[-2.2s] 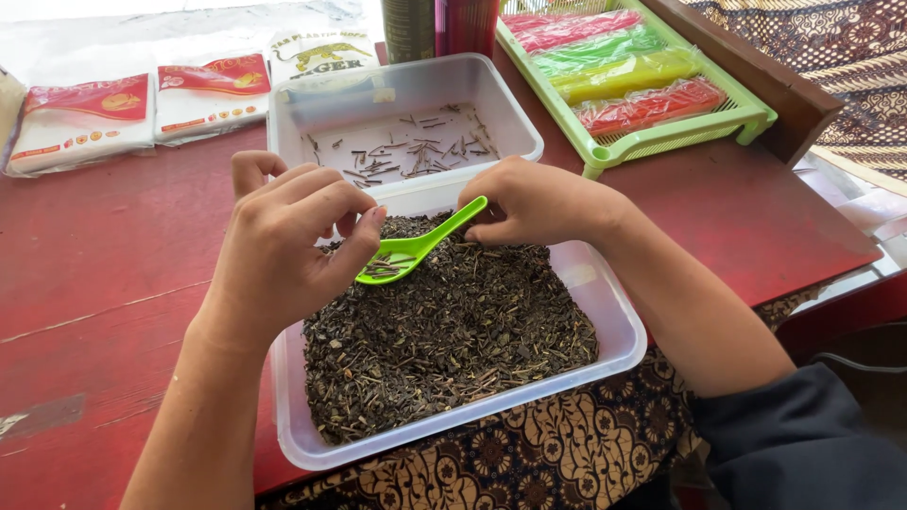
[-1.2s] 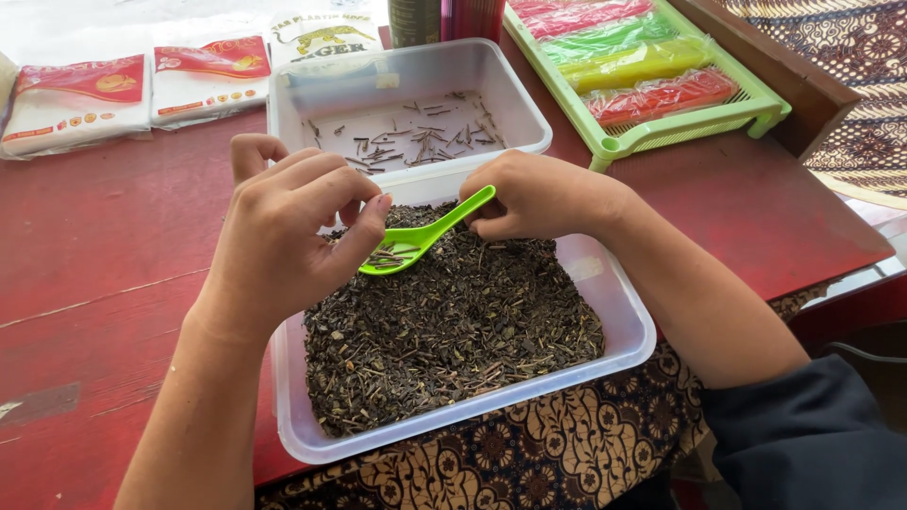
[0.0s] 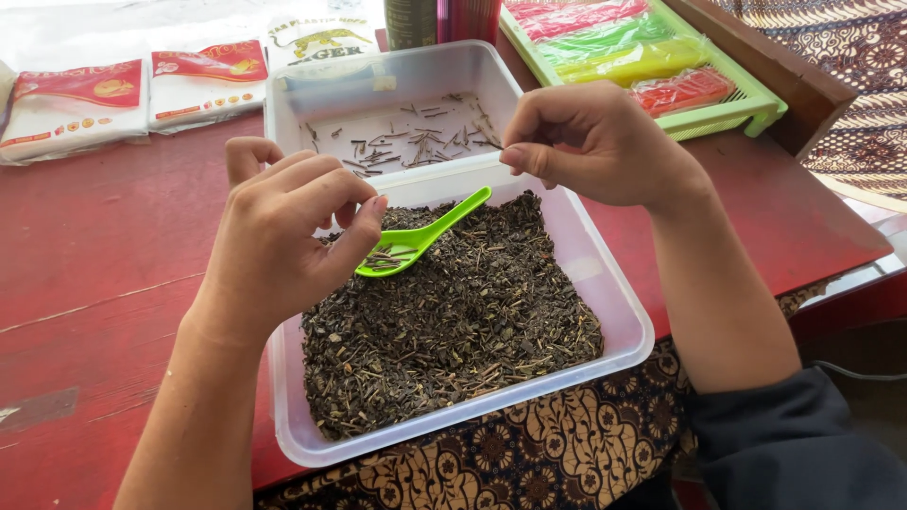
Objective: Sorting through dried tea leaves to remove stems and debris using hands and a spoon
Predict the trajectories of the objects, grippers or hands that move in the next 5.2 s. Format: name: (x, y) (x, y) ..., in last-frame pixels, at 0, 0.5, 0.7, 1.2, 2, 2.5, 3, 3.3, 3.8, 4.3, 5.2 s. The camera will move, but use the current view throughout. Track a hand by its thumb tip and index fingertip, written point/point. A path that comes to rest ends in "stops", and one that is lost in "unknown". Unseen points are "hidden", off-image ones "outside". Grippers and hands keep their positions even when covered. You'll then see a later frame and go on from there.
left hand: (373, 195)/(366, 222) (378, 197)/(365, 226) (378, 198)/(362, 225) (376, 196)/(361, 225) (375, 197)/(362, 225) (380, 194)/(365, 226) (373, 196)/(361, 226) (376, 195)/(361, 227) (375, 197)/(362, 224) (367, 230)/(365, 246) (374, 241)/(366, 260)
right hand: (505, 158)/(519, 164) (507, 162)/(538, 192) (502, 168)/(532, 196) (488, 133)/(502, 169) (478, 230)/(485, 230) (499, 216)/(516, 209) (507, 176)/(495, 166) (513, 165)/(517, 148) (490, 188)/(490, 177) (479, 194)/(482, 187) (490, 177)/(493, 178)

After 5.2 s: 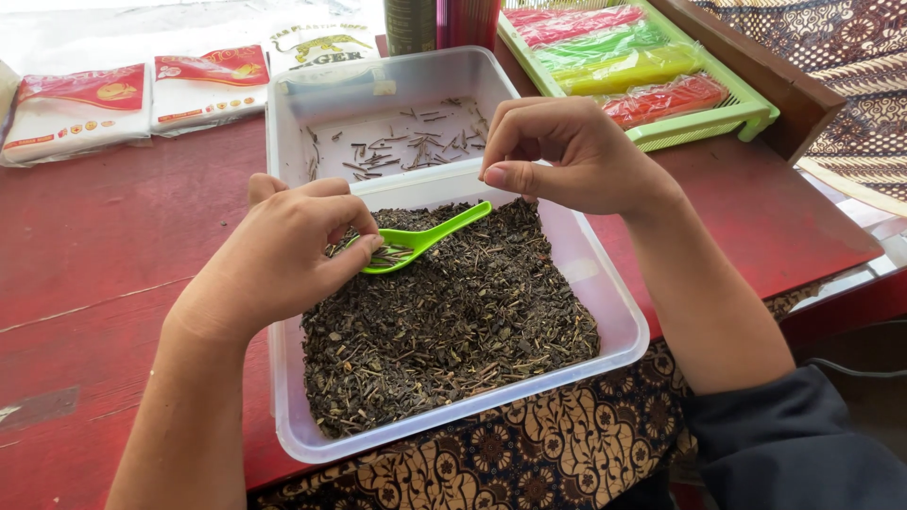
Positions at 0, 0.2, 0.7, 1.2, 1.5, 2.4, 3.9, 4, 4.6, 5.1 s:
left hand: (374, 240)/(365, 259) (373, 237)/(364, 253) (329, 202)/(332, 188) (379, 239)/(363, 259) (375, 237)/(357, 263) (360, 205)/(341, 223) (361, 209)/(349, 220) stops
right hand: (487, 177)/(490, 178) (486, 180)/(488, 181) (484, 159)/(489, 160) (477, 222)/(479, 227) (481, 224)/(485, 228) (492, 199)/(493, 204) (507, 229)/(500, 238) (509, 238)/(508, 247) (503, 224)/(510, 221) (494, 170)/(494, 164)

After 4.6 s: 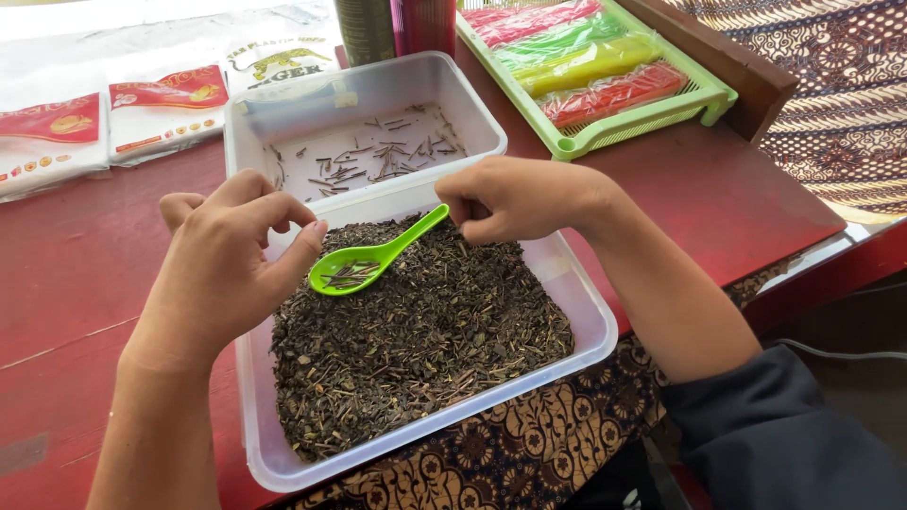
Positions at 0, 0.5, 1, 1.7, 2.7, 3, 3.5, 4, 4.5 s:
right hand: (471, 229)/(476, 226) (450, 179)/(449, 173) (439, 204)/(434, 201) (449, 168)/(451, 164) (427, 367)/(451, 352) (439, 359)/(431, 365) (415, 357)/(428, 357) (397, 371)/(427, 357) (399, 375)/(421, 357)

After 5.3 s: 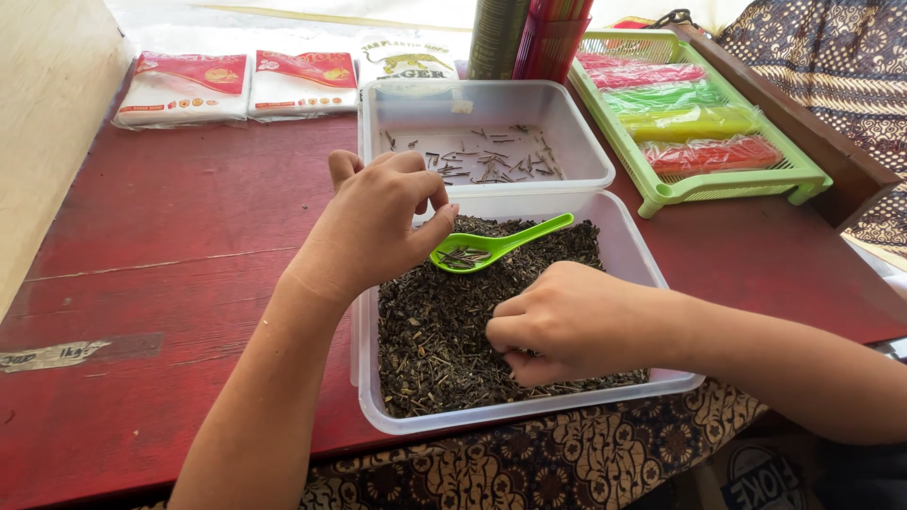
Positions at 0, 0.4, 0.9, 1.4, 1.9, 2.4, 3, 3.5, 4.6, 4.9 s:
small tea stem: hidden hidden hidden hidden hidden hidden (584, 242) (601, 237) (577, 209) (571, 212)
left hand: (451, 211)/(435, 220) (450, 212)/(434, 221) (451, 211)/(435, 220) (451, 210)/(435, 219) (465, 201)/(446, 212) (473, 205)/(452, 220) (474, 205)/(453, 219) (474, 212)/(453, 222) stops
right hand: (511, 356)/(518, 347) (515, 363)/(518, 351) (483, 356)/(494, 344) (488, 354)/(490, 348) (524, 307)/(534, 305) (568, 259)/(569, 232) (590, 242)/(585, 227) (597, 245)/(610, 225) (577, 202)/(579, 203) (568, 213)/(570, 214)

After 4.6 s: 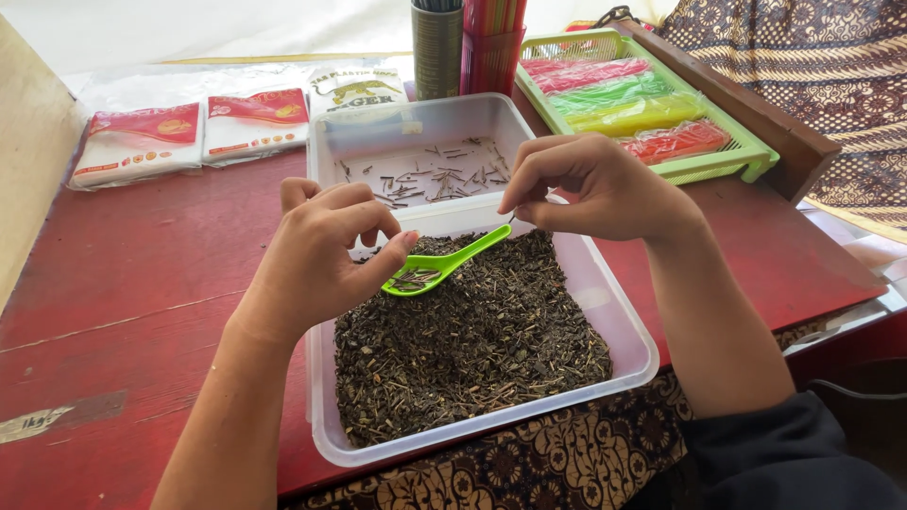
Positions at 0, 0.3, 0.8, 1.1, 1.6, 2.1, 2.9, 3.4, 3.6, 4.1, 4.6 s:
right hand: (509, 213)/(510, 214) (503, 224)/(504, 225) (489, 280)/(486, 281) (458, 381)/(479, 367) (454, 371)/(465, 356) (450, 373)/(461, 361) (498, 379)/(493, 373) (492, 329)/(487, 327) (516, 245)/(510, 232) (508, 221)/(507, 214) (503, 223)/(499, 221)

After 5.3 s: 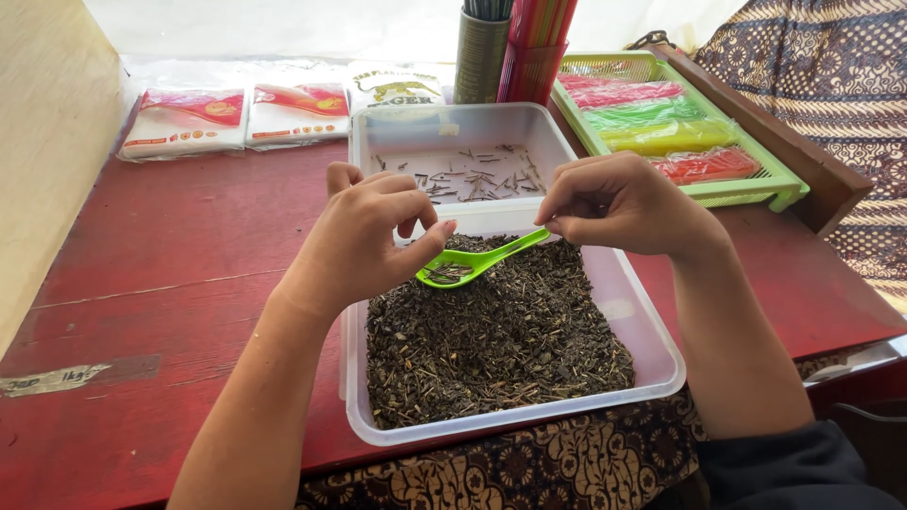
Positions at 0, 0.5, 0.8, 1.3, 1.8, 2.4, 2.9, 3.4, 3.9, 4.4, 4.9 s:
right hand: (553, 223)/(540, 225) (512, 374)/(505, 372) (419, 385)/(429, 378) (411, 385)/(406, 374) (422, 364)/(422, 359) (412, 369)/(418, 365) (417, 393)/(413, 373) (443, 334)/(441, 335) (519, 217)/(516, 219) (532, 222)/(539, 226) (525, 224)/(543, 231)

